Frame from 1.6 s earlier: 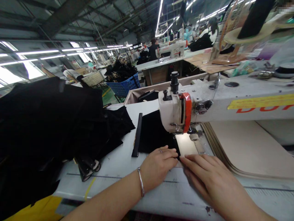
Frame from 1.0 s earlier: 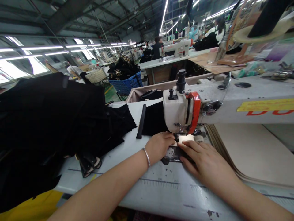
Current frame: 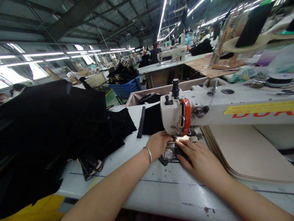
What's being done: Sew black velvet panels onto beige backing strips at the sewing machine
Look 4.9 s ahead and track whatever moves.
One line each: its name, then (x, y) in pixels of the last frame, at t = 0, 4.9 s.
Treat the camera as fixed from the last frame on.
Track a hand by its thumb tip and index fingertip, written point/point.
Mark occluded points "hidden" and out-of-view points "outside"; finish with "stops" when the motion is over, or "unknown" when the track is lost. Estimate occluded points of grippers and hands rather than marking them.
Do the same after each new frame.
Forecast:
left hand: (170, 141)/(174, 142) (117, 159)/(128, 146)

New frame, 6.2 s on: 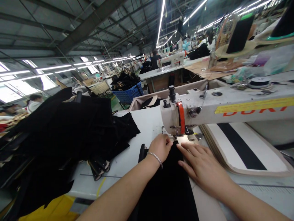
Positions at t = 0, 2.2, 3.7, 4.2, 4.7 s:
black velvet zipper panel: (168, 187) (163, 168) (159, 142) (156, 131) (155, 123)
beige backing strip: (202, 200) (195, 171) (188, 152) (185, 143) (184, 139)
left hand: (171, 143)/(170, 144) (186, 201)/(188, 176) (179, 175)/(184, 175) (174, 154)/(180, 155) (171, 143)/(176, 143)
right hand: (182, 164)/(178, 147) outside/(192, 198) (197, 191)/(186, 174) (189, 167)/(183, 157) (183, 154)/(179, 144)

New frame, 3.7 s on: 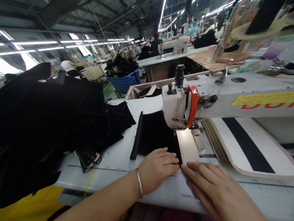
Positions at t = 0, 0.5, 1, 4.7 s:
black velvet zipper panel: (156, 135) (154, 122) (153, 114) hidden
beige backing strip: (187, 146) (185, 137) (183, 132) hidden
beige backing strip: (248, 144) (248, 144) (248, 144) (188, 178)
left hand: (175, 170)/(181, 170) (172, 148)/(178, 149) (169, 135)/(174, 137) (176, 153)/(180, 145)
right hand: (194, 187)/(184, 169) (187, 162)/(180, 151) (181, 148)/(177, 138) unknown

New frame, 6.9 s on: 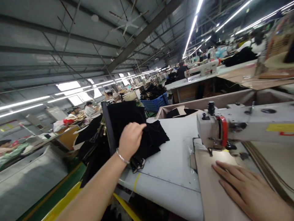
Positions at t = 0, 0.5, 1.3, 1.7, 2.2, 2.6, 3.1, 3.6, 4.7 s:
black velvet zipper panel: (125, 122) (179, 178) (199, 198) (203, 196) (205, 198) (205, 197) (206, 197) (199, 187) (194, 160)
beige backing strip: hidden (223, 198) (249, 220) outside outside outside outside (243, 196) (233, 174)
left hand: (140, 131)/(144, 126) (175, 151)/(179, 146) (204, 160)/(206, 160) (210, 158)/(211, 160) (208, 155)/(209, 156) (211, 170)/(217, 163) (218, 188)/(222, 175) outside (223, 213)/(232, 212)

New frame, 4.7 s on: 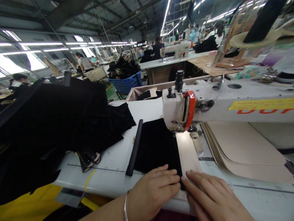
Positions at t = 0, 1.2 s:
black velvet zipper panel: (155, 146) (153, 120)
beige backing strip: (188, 153) (183, 138)
left hand: (175, 196)/(183, 190) (170, 145)/(175, 144)
right hand: (195, 198)/(184, 180) (182, 156)/(177, 145)

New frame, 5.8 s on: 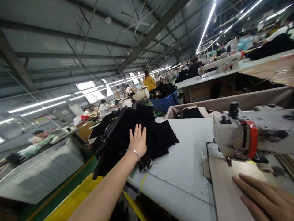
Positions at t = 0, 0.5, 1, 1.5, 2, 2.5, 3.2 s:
black velvet zipper panel: (129, 129) (129, 129) (132, 130) (132, 131) (184, 162) (204, 202) (216, 209)
beige backing strip: hidden hidden (237, 201) (235, 199) (241, 212) outside outside
left hand: (143, 144)/(148, 129) (131, 143)/(135, 137) (141, 150)/(144, 141) (142, 152)/(148, 147) (184, 188)/(196, 179) (215, 168)/(209, 160) (225, 165)/(228, 166)

